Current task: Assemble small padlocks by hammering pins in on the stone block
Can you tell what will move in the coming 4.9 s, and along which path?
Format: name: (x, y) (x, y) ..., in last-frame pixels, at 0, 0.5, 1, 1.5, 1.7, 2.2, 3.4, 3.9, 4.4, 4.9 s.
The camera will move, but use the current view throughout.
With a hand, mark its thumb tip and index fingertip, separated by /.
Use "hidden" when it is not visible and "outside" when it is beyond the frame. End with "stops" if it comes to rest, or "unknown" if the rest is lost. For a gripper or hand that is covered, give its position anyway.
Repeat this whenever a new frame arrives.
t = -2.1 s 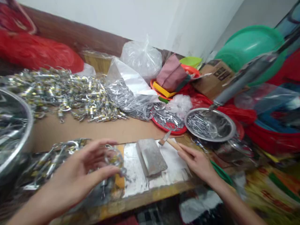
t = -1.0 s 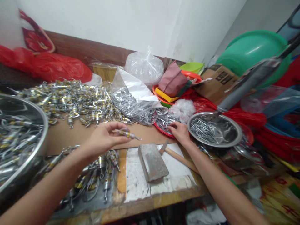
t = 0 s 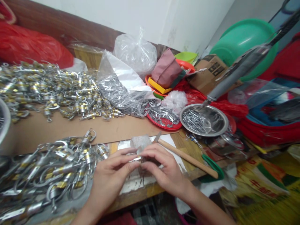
small hammer with wooden handle: (182, 154) (182, 154) (182, 154) (182, 154) (182, 154) (182, 154) (175, 147) (170, 151) (177, 148) (177, 148)
left hand: (138, 160)/(140, 158) (137, 160)/(137, 164) (142, 165)/(134, 144) (139, 158)/(135, 138) (138, 159)/(135, 138) (137, 158)/(131, 135) (136, 159)/(131, 135) (138, 158)/(135, 138) (139, 158)/(141, 159) (137, 159)/(141, 150)
right hand: (142, 164)/(138, 158) (153, 169)/(138, 167) (144, 173)/(139, 167) (171, 124)/(162, 119) (169, 124)/(161, 122) (148, 155)/(141, 161) (178, 157)/(169, 144) (168, 152)/(159, 140) (165, 124)/(161, 123) (153, 135)/(151, 137)

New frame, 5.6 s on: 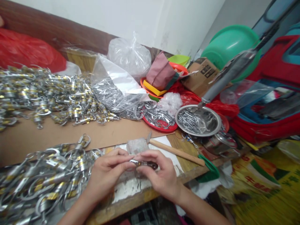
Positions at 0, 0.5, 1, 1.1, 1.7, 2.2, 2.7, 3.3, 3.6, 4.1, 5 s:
small hammer with wooden handle: (173, 151) (173, 151) (173, 151) (173, 151) (173, 151) (173, 151) (173, 151) (176, 149) (165, 168) (166, 149) (170, 148)
silver and brass padlock: (141, 164) (136, 168) (134, 171) (133, 170) (134, 168) (134, 169) (133, 169) (134, 169) (133, 170) (133, 166) (137, 163)
left hand: (133, 162)/(136, 161) (132, 162)/(134, 168) (135, 163)/(129, 146) (136, 162)/(128, 144) (136, 162)/(127, 138) (134, 163)/(128, 138) (135, 164)/(129, 138) (134, 162)/(128, 138) (134, 163)/(127, 137) (133, 160)/(131, 159) (131, 160)/(132, 153)
right hand: (137, 167)/(139, 157) (147, 171)/(137, 171) (144, 159)/(141, 158) (161, 130)/(157, 129) (157, 126)/(154, 125) (141, 162)/(138, 167) (132, 158)/(128, 159) (173, 152)/(167, 141) (174, 168)/(156, 159) (162, 146)/(157, 139) (159, 122)/(158, 122)

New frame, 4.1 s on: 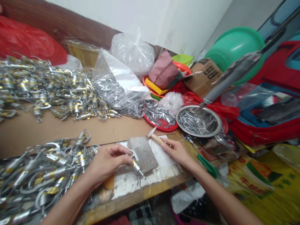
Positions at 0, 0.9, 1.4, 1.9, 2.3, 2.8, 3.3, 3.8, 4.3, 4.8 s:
small hammer with wooden handle: (168, 148) (174, 147) stops
silver and brass padlock: (135, 163) (137, 162) (134, 157) (138, 160) (137, 163) (133, 164) stops
left hand: (135, 158)/(133, 156) (132, 157)/(133, 150) (132, 156)/(134, 146) (138, 156)/(138, 158) (139, 160)/(138, 160) (140, 160)/(134, 142) (136, 163)/(129, 146) (134, 162)/(128, 147) (136, 164)/(129, 149) (135, 164)/(130, 148)
right hand: (163, 145)/(158, 138) (160, 121)/(159, 121) (136, 155)/(142, 145) (151, 167)/(139, 165) (143, 167)/(138, 164) (160, 122)/(158, 115) (161, 125)/(158, 123) (158, 122)/(155, 120) (161, 122)/(160, 122) (142, 159)/(138, 156)

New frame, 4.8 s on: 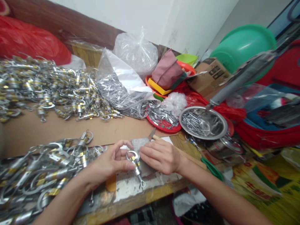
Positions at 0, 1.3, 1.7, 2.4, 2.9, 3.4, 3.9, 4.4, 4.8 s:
small hammer with wooden handle: (183, 154) (178, 153) (168, 162) (170, 158) (174, 151) stops
silver and brass padlock: (136, 166) (135, 166) (135, 167) (136, 166) (104, 171) (104, 171) hidden hidden hidden
silver and brass padlock: hidden hidden hidden hidden hidden (100, 113) (141, 157) (141, 159) (139, 161)
right hand: (145, 162)/(140, 158) (176, 163)/(166, 148) (164, 163)/(154, 150) (167, 160)/(160, 147) (168, 129)/(164, 128) (157, 121)/(154, 121) (165, 118)/(164, 117) (152, 134)/(152, 127) (140, 154)/(136, 157)

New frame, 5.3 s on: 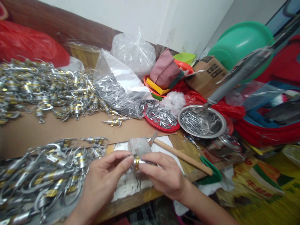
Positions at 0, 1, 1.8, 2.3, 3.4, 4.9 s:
silver and brass padlock: (137, 162) (135, 170) (132, 168) (133, 168) (131, 166) (133, 169)
left hand: (133, 158)/(133, 156) (137, 161)/(134, 142) (135, 163)/(133, 139) stops
right hand: (144, 171)/(135, 169) (160, 121)/(156, 121) (162, 120)/(161, 120) (137, 159)/(137, 160) (139, 177)/(129, 173) (132, 159)/(129, 160)

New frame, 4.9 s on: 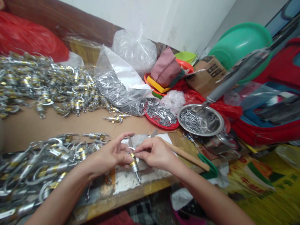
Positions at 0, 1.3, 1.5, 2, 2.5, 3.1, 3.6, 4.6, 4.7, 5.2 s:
small hammer with wooden handle: (179, 152) (171, 162) (173, 146) stops
silver and brass padlock: (134, 164) (133, 163) (133, 163) (142, 160) (141, 162) (141, 162) (139, 161) (139, 161) (137, 160) (135, 164)
left hand: (137, 158)/(135, 136) (136, 158)/(134, 133) (136, 158)/(136, 148) (138, 158)/(142, 160) (135, 159)/(142, 161) (134, 160)/(139, 153) (136, 161)/(144, 159) (142, 166)/(139, 149) (140, 164)/(132, 141) (140, 155)/(136, 136)
right hand: (133, 155)/(130, 155) (170, 160)/(157, 149) (166, 148)/(162, 136) (153, 117)/(153, 114) (154, 120)/(154, 116) (141, 146)/(139, 144) (142, 165)/(140, 164) (145, 172)/(141, 167) (141, 170)/(139, 166) (149, 114)/(149, 110)

